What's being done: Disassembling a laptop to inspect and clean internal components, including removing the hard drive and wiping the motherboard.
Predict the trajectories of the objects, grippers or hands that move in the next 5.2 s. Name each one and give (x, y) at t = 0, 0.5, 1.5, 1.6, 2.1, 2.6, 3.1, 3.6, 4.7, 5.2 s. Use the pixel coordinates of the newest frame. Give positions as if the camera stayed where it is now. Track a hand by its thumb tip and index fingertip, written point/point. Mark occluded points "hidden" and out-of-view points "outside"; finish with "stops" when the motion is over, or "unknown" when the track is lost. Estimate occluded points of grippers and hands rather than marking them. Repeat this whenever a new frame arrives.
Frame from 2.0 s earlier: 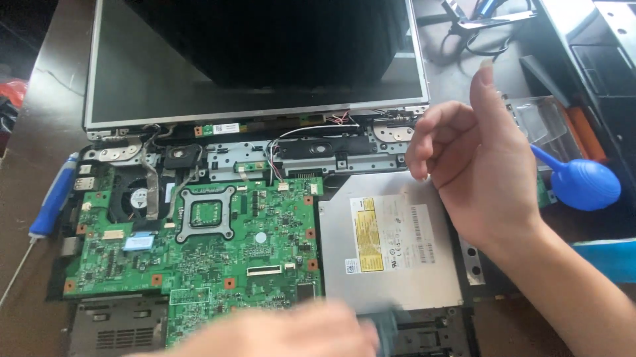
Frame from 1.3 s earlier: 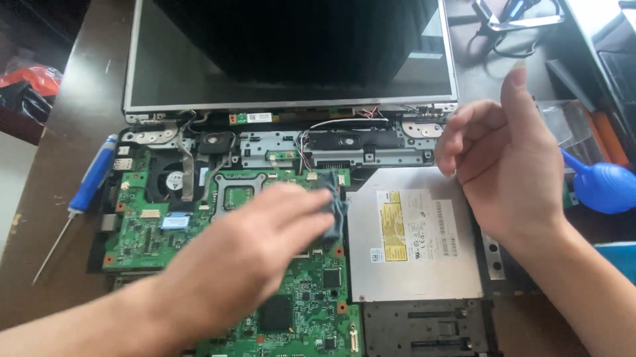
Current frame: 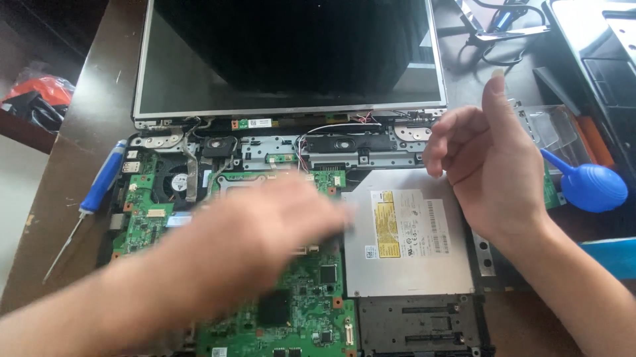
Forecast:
small blue-grey cleaning cloth: hidden (333, 179) (402, 218) (413, 215) (442, 340) (475, 352) (454, 297) (435, 248) (444, 246) (408, 217)
left hand: (293, 227)/(340, 227) (292, 214)/(328, 193) (399, 216)/(411, 208) (414, 212)/(427, 206) (435, 333)/(396, 341) (476, 345)/(427, 343) (497, 341)/(473, 340) (395, 259)/(420, 258) (412, 232)/(445, 257) (379, 205)/(411, 229)
right hand: (496, 79)/(438, 136) (492, 80)/(435, 139) (504, 80)/(441, 135) (507, 81)/(443, 134) (511, 87)/(447, 137) (514, 92)/(439, 140) (513, 93)/(436, 144) (506, 86)/(433, 139) (492, 80)/(456, 108) (479, 87)/(424, 143)

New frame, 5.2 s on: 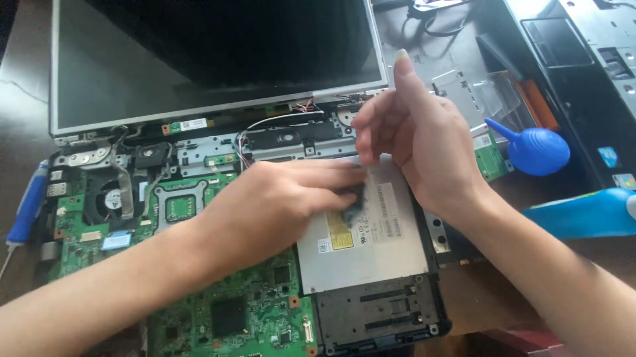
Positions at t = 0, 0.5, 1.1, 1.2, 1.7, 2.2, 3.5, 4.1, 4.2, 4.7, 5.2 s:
small blue-grey cleaning cloth: (353, 206) (249, 233) (208, 322) (201, 330) (224, 314) (169, 300) (200, 210) (187, 207) (182, 217) (148, 197) (145, 285)
left hand: (323, 198)/(357, 218) (200, 232)/(245, 217) outside/(210, 344) outside/(206, 346) (216, 355)/(223, 352) (121, 344)/(169, 326) (170, 240)/(197, 220) (162, 237)/(185, 221) (155, 225)/(180, 211) (100, 222)/(149, 217) (103, 322)/(142, 296)
right hand: (401, 64)/(358, 129) (369, 89)/(347, 149) (374, 81)/(350, 144) (374, 80)/(349, 145) (374, 82)/(349, 145) (370, 82)/(348, 145) (374, 83)/(349, 146) (375, 82)/(350, 145) (374, 82)/(350, 146) (376, 82)/(351, 145) (381, 79)/(357, 144)

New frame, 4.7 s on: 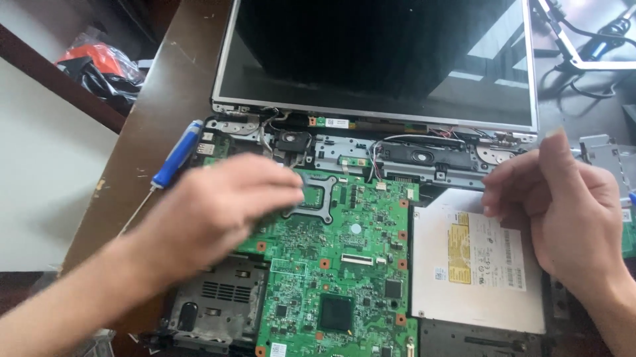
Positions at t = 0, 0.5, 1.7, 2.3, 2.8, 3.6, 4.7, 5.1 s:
small blue-grey cleaning cloth: (299, 181) (292, 264) (270, 134) (316, 156) (355, 174) (394, 158) (201, 108) (241, 115)
left hand: (253, 192)/(297, 200) (252, 286)/(288, 273) (259, 143)/(274, 134) (318, 166)/(339, 165) (340, 156)/(373, 165) (389, 135)/(404, 148) (182, 98)/(196, 90) (233, 141)/(242, 119)
right hand: (554, 133)/(491, 185) (553, 131)/(494, 184) (549, 137)/(490, 187) (545, 139)/(486, 192) (546, 142)/(484, 191) (547, 145)/(482, 198) (542, 140)/(484, 192) (551, 138)/(491, 188)

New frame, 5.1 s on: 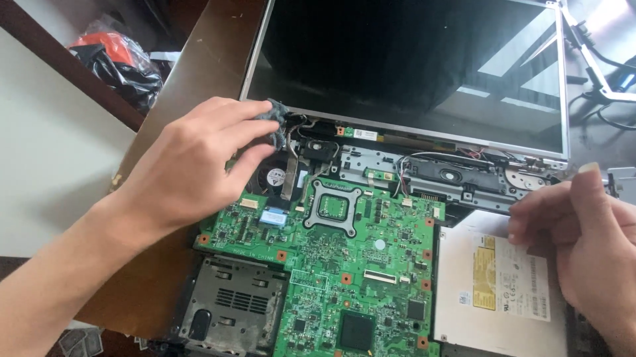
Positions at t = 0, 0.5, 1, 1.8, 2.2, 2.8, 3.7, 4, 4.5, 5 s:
small blue-grey cleaning cloth: (274, 120) (270, 174) (258, 195) (236, 233) (245, 149) (292, 231) (254, 322) (270, 290) (310, 278) (263, 265)
left hand: (263, 146)/(275, 124) (245, 181)/(271, 173) (261, 157)/(282, 161) (206, 234)/(245, 212) (213, 152)/(246, 139) (244, 254)/(289, 241) (205, 343)/(248, 342) (236, 315)/(265, 292) (279, 291)/(306, 285) (240, 289)/(264, 269)

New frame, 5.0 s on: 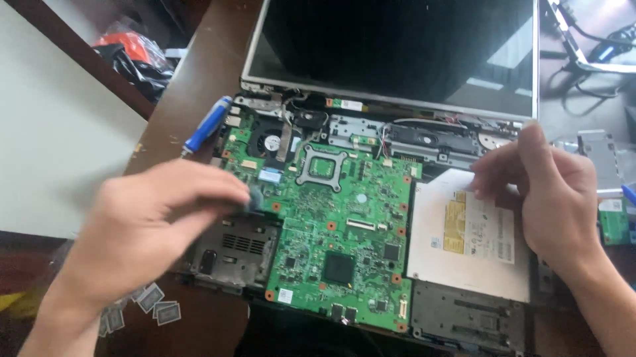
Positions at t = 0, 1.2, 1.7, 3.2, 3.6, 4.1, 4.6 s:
small blue-grey cleaning cloth: (253, 199) hidden (344, 221) hidden (350, 228) (320, 210) (288, 190)
left hand: (235, 219)/(254, 201) (319, 224)/(356, 228) (303, 228)/(343, 226) (350, 265)/(355, 263) (327, 229)/(353, 223) (335, 245)/(361, 236) (271, 205)/(277, 188)

